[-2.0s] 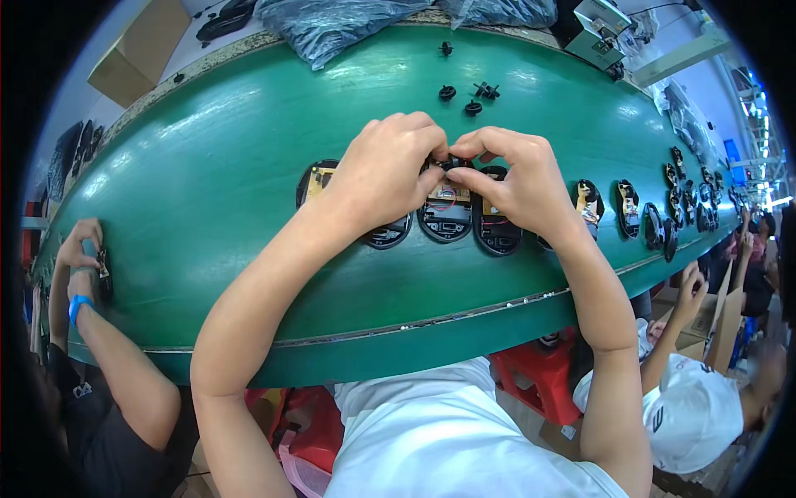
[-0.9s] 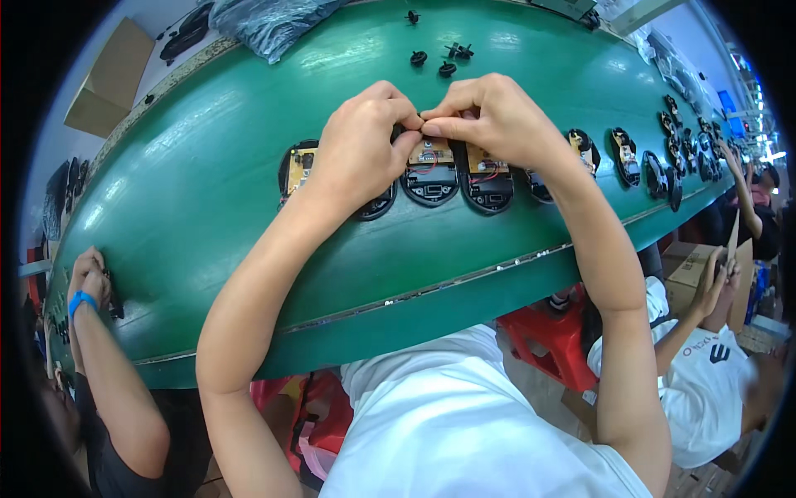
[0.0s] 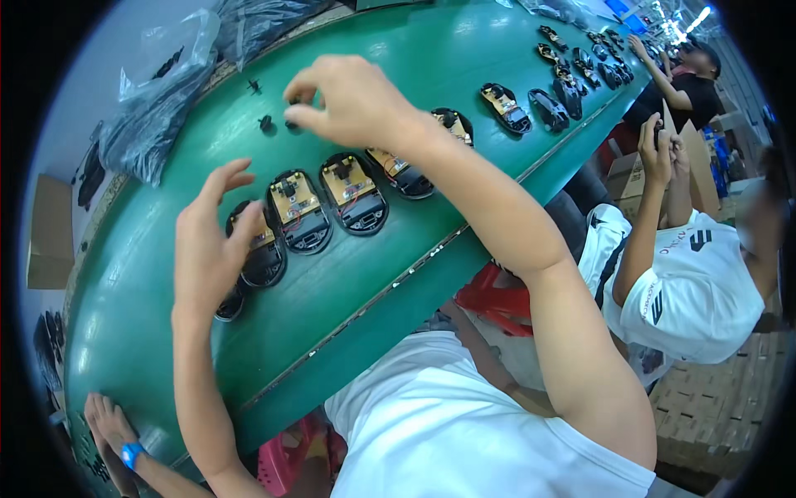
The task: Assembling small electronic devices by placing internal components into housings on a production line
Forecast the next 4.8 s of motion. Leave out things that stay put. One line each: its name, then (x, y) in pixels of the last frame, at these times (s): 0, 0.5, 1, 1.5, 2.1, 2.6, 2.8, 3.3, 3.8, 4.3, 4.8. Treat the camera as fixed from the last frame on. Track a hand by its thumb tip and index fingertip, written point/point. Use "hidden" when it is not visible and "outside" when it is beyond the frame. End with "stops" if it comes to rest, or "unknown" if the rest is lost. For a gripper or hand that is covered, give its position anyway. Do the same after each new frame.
black scroll wheel: (296, 105) (296, 110) (288, 150) (276, 176) (258, 190) (264, 196) (263, 196) (267, 193) stops
left hand: (255, 202)/(250, 172) (263, 260)/(259, 216) (242, 241)/(242, 209) (258, 230)/(246, 208) (262, 207)/(254, 195) (267, 203)/(255, 194) (267, 204)/(257, 192) (273, 204)/(267, 196) (270, 197)/(264, 191) (270, 198)/(266, 193) (227, 246)/(232, 221)
right hand: (289, 123)/(292, 93) (307, 110)/(298, 106) (286, 172)/(273, 156) (279, 190)/(272, 171) (272, 197)/(261, 176) (280, 197)/(275, 177) (282, 196)/(276, 181) (281, 191)/(279, 177) (293, 184)/(294, 170) (287, 188)/(282, 174) (335, 112)/(352, 92)

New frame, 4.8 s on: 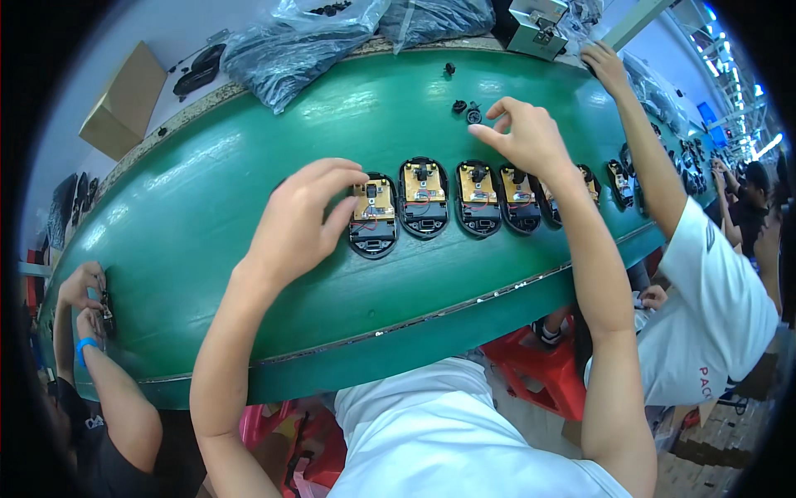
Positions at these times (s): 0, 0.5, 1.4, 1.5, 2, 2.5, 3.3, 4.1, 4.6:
black scroll wheel: (474, 117) (441, 134) (385, 188) (379, 189) (384, 183) (389, 183) (399, 184) hidden hidden
left hand: (346, 200)/(360, 180) (370, 202)/(375, 174) (369, 198)/(362, 185) (365, 196)/(360, 182) (373, 189)/(372, 175) (363, 199)/(372, 187) (377, 197)/(385, 187) (425, 202)/(456, 186) (488, 200)/(487, 191)
right hand: (477, 131)/(495, 120) (439, 143)/(439, 127) (395, 194)/(393, 180) (391, 188)/(393, 177) (391, 184)/(393, 172) (390, 213)/(386, 210) (429, 255)/(412, 219) (483, 202)/(468, 194) (511, 185)/(513, 185)

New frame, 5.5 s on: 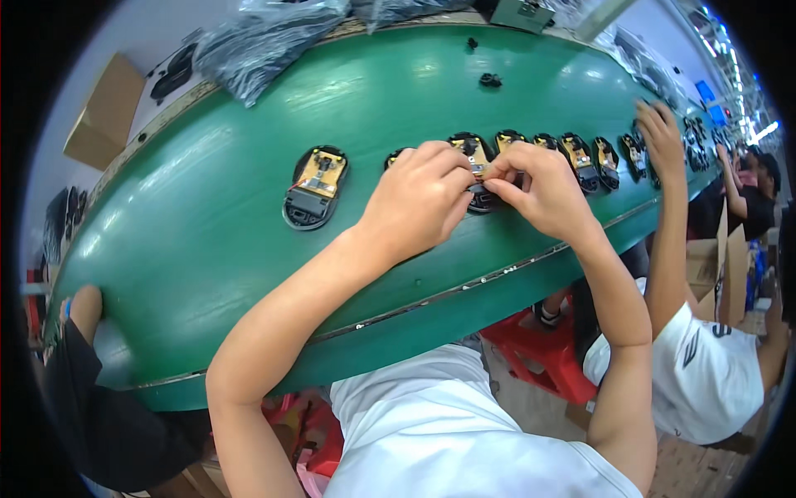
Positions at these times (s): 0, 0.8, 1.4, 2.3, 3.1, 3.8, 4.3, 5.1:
left hand: (464, 197)/(471, 184) (482, 186)/(483, 175) (523, 176)/(521, 161) (522, 176)/(523, 166) (526, 189)/(521, 173) (521, 184)/(526, 172) (505, 170)/(535, 156) (540, 164)/(563, 159)
right hand: (491, 187)/(496, 179) (547, 181)/(538, 161) (549, 162)/(541, 153) (553, 159)/(553, 154) (551, 156)/(554, 155) (544, 167)/(545, 160) (528, 205)/(547, 161) (578, 175)/(580, 169)

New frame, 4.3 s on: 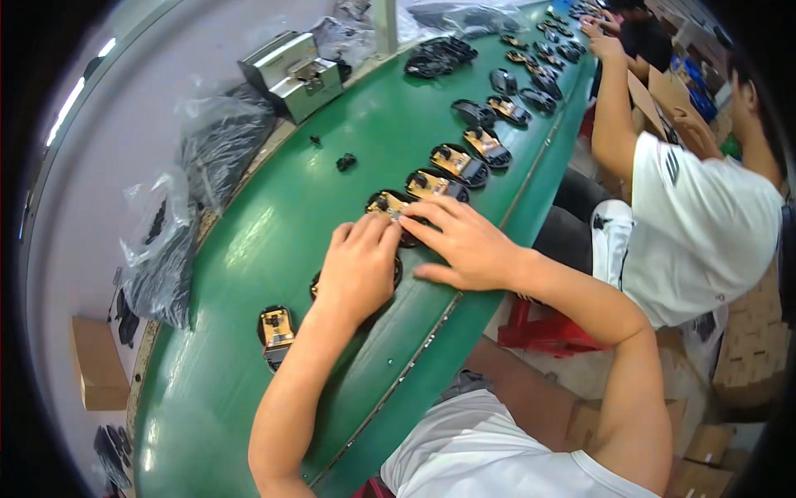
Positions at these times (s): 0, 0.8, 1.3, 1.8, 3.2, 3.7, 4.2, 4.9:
small bunch of black scroll wheels: (346, 162) (346, 162) (346, 162) (346, 162) (331, 357) hidden hidden hidden
left hand: (382, 256)/(397, 225) (414, 220)/(431, 196) (415, 216)/(435, 194) (421, 209)/(439, 189) (286, 362)/(277, 366) (307, 368)/(296, 363) (347, 342)/(315, 323) (326, 350)/(308, 330)
right hand: (420, 271)/(408, 222) (452, 202)/(450, 193) (447, 188)/(449, 183) (464, 202)/(454, 182) (303, 365)/(316, 369) (312, 373)/(305, 363) (319, 335)/(303, 327) (325, 335)/(311, 337)

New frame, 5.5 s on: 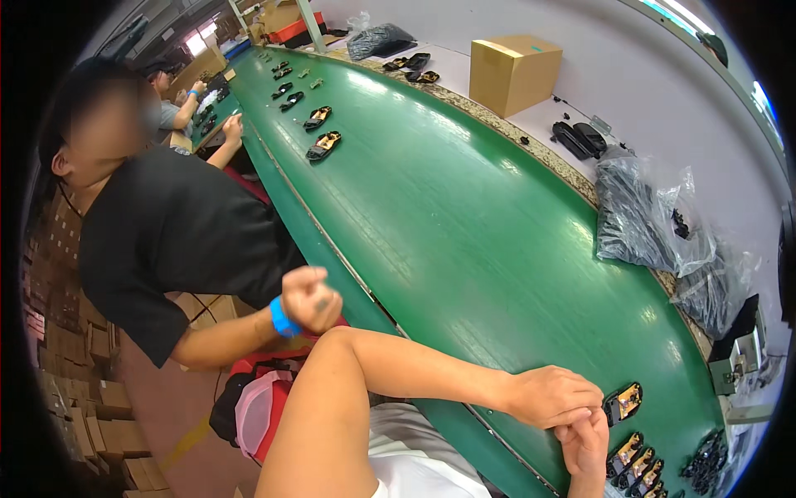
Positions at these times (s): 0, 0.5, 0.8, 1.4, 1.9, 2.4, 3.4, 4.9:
small bunch of black scroll wheels: hidden hidden hidden (580, 410) (586, 392) (592, 406) (587, 414) (594, 406)
black scroll wheel: (524, 139) (524, 139) (524, 139) (524, 139) (524, 139) (524, 139) (543, 137) (560, 78)
left hand: (580, 419)/(593, 407) (579, 421)/(593, 409) (575, 415)/(595, 406) (574, 413)/(577, 397) (572, 397)/(576, 382) (569, 400)/(573, 395) (544, 142)/(540, 130) (558, 70)/(552, 77)
right hand: (583, 408)/(572, 403) (574, 412)/(572, 401) (583, 410)/(579, 400) (588, 401)/(576, 390) (582, 391)/(576, 382) (575, 408)/(583, 402) (569, 402)/(569, 399) (581, 410)/(577, 414)

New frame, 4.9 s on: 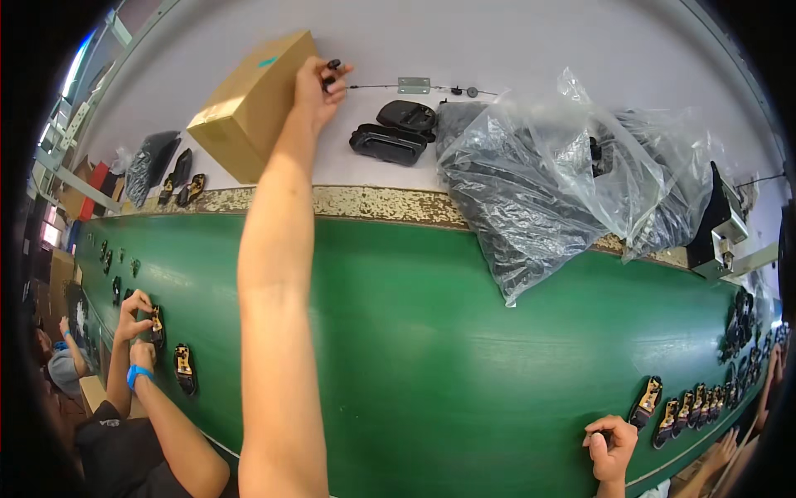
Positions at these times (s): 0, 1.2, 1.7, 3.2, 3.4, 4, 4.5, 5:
small bunch of black scroll wheels: (606, 437) hidden hidden (603, 423) (606, 422) (607, 420) (606, 418) (601, 415)
black scroll wheel: (332, 66) hidden (417, 52) hidden hidden hidden hidden hidden
left hand: (326, 57)/(323, 73) (353, 83)/(342, 83) (416, 32)/(433, 40) (411, 125)/(410, 113) (418, 115)/(411, 106) (439, 79)/(432, 74) (449, 85)/(436, 83) (458, 81)/(445, 82)
right hand: (594, 433)/(592, 429) (601, 423)/(596, 424) (602, 418)/(596, 416) (590, 413)/(589, 412) (594, 411)/(592, 411) (597, 406)/(593, 408) stops

